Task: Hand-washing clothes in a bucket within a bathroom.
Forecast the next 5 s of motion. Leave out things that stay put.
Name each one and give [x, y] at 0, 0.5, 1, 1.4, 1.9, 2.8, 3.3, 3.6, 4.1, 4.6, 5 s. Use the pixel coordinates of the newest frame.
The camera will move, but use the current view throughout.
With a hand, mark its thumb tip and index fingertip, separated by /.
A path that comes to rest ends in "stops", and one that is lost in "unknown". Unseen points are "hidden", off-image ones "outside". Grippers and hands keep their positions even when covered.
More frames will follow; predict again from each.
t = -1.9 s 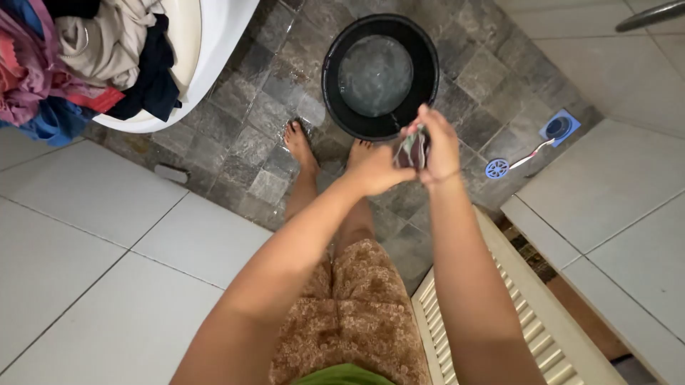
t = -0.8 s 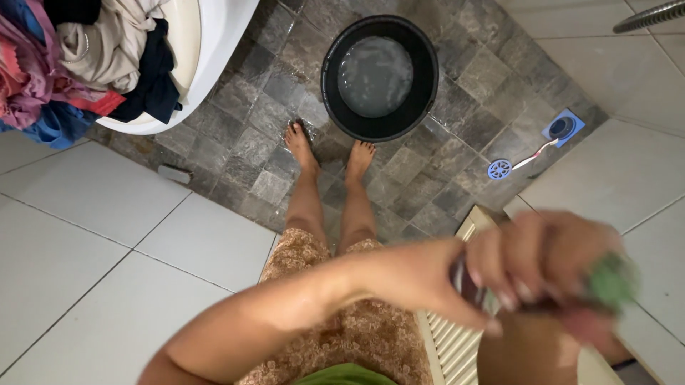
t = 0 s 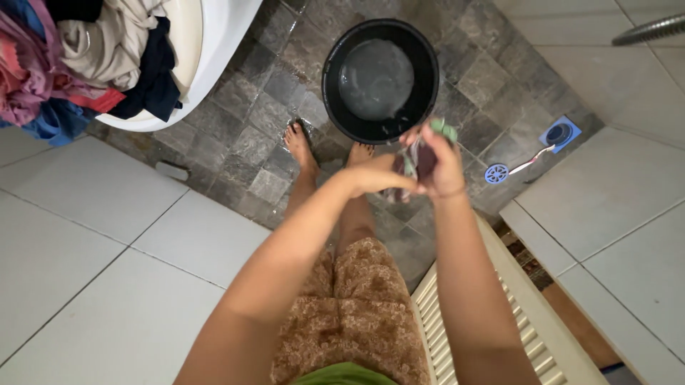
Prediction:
maroon garment with white and green pattern: [418, 161] [419, 226] [443, 221] [400, 142] [415, 151] [397, 238] [410, 219] [409, 231] [422, 169] [394, 187] [476, 277]
left hand: [417, 185]/[413, 183] [434, 225]/[439, 248] [454, 249]/[443, 239] [407, 154]/[392, 147] [413, 177]/[400, 153] [396, 280]/[391, 265] [397, 198]/[397, 189] [406, 204]/[403, 192] [400, 170]/[422, 131] [412, 142]/[411, 135] [531, 283]/[484, 279]
right hand: [427, 127]/[419, 137] [455, 218]/[427, 164] [473, 166]/[465, 199] [426, 85]/[413, 112] [436, 110]/[432, 130] [416, 240]/[409, 216] [382, 227]/[391, 211] [386, 247]/[388, 237] [412, 185]/[428, 157] [381, 206]/[403, 188] [397, 228]/[402, 207]

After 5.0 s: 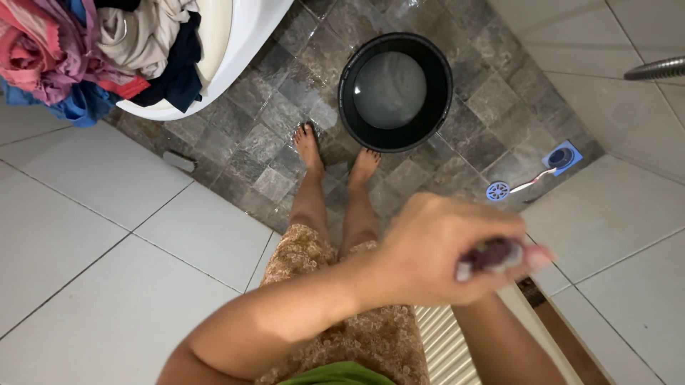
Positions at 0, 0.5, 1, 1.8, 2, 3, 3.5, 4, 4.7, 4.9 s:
maroon garment with white and green pattern: [488, 258] [461, 197] [380, 201] [251, 10] outside outside stops
brown garment: hidden hidden hidden hidden outside outside [355, 155] [447, 106] [399, 97] [399, 97]
left hand: [549, 257]/[498, 258] [495, 207]/[499, 204] [389, 207]/[382, 201] outside outside outside outside [258, 98]/[253, 71] [321, 41]/outside outside
right hand: [408, 215]/[414, 196] [417, 212]/[408, 207] [382, 246]/[356, 189] [203, 31]/[224, 3] outside outside outside [353, 128]/[354, 116] [402, 223]/[411, 196] [400, 233]/[408, 210]

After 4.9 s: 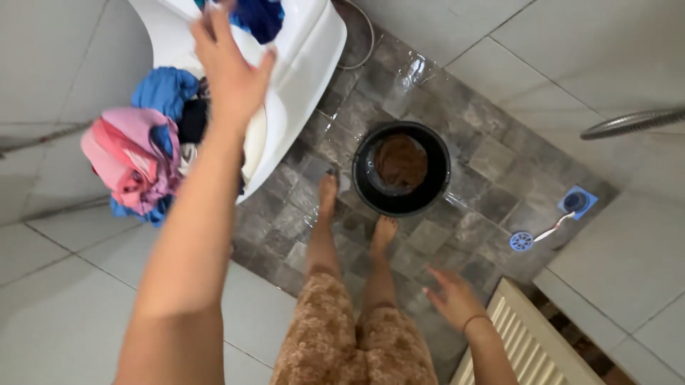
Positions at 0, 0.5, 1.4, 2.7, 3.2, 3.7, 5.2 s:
brown garment: [400, 161] [400, 161] [372, 150] [397, 200] [432, 258] [522, 284] [469, 320]
navy garment with light blue pattern: [255, 17] outside [323, 183] [373, 146] [384, 151] stops
left hand: [272, 54]/[225, 5] outside [321, 176]/[317, 162] [377, 151]/[381, 125] [429, 221]/[428, 217] [530, 297]/[543, 274] [549, 320]/[523, 319]
right hand: [427, 290]/[430, 266] [382, 253]/[388, 233] [374, 151]/[373, 151] [416, 202]/[415, 205] [483, 258]/[462, 263] [536, 295]/[532, 269] [478, 303]/[475, 295]

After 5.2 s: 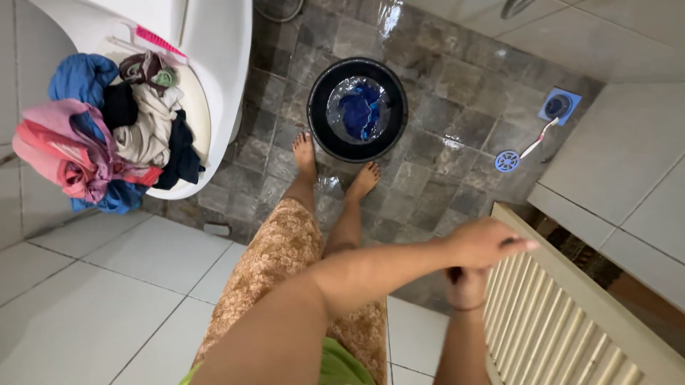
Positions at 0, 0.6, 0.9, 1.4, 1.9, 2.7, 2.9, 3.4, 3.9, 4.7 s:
brown garment: [457, 272] [442, 248] [436, 237] [454, 273] [505, 297] [551, 369] [517, 319] outside [558, 306] [499, 293]
left hand: [533, 253]/[510, 259] [477, 221]/[465, 233] [433, 200]/[431, 209] [395, 171]/[445, 193] [449, 186]/[473, 190] [539, 359]/[584, 321] [529, 383]/[605, 324] outside [486, 216]/[507, 198] [470, 323]/[502, 286]
right hand: [464, 251]/[462, 243] [431, 241]/[430, 239] [428, 251]/[441, 231] [548, 334]/[541, 297] [678, 347]/[659, 337] outside [534, 329]/[525, 304] outside outside [494, 330]/[514, 320]

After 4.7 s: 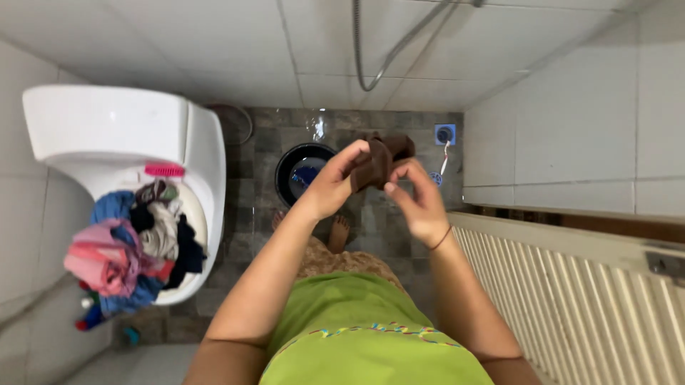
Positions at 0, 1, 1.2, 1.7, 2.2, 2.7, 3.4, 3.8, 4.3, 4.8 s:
brown garment: [380, 160] [318, 224] [291, 190] [337, 202] [299, 224] [152, 183] [132, 154] [174, 172] [250, 224] [246, 261]
left hand: [370, 171]/[377, 154] [327, 227]/[339, 213] [300, 208]/[310, 177] [305, 193]/[309, 191] [272, 224]/[267, 229] [122, 199]/[122, 202] [132, 168]/[131, 171] [142, 166]/[144, 165] [227, 220]/[226, 221] [235, 251]/[258, 263]
right hand: [395, 187]/[399, 177] [352, 169]/[356, 168] [344, 181]/[322, 184] [364, 182]/[370, 189] [332, 203]/[338, 207] [167, 156]/[168, 148] [172, 140]/[168, 134] [202, 147]/[198, 145] [254, 201]/[258, 208] [241, 252]/[243, 248]

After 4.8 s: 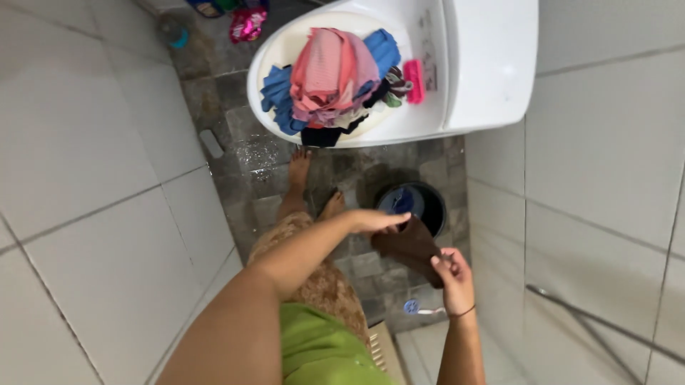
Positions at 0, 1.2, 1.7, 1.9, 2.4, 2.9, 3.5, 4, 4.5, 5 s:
brown garment: [412, 246] [407, 209] [411, 202] [412, 200] [416, 193] [461, 220] [596, 305] [552, 355] [641, 356] [630, 374]
pink Rinso detergent packet: [247, 25] [247, 25] [275, 36] [271, 32] [294, 122] [461, 208] [661, 370] outside outside outside
left hand: [407, 218]/[397, 239] [298, 93]/[293, 86] [270, 59]/[261, 45] [264, 60]/[258, 48] [288, 141]/[277, 131] [425, 226]/[420, 207] [595, 380]/[615, 349] [611, 371]/[617, 353] [585, 374]/[591, 365] [613, 345]/[608, 342]
right hand: [436, 258]/[440, 257] [418, 221]/[421, 217] unknown

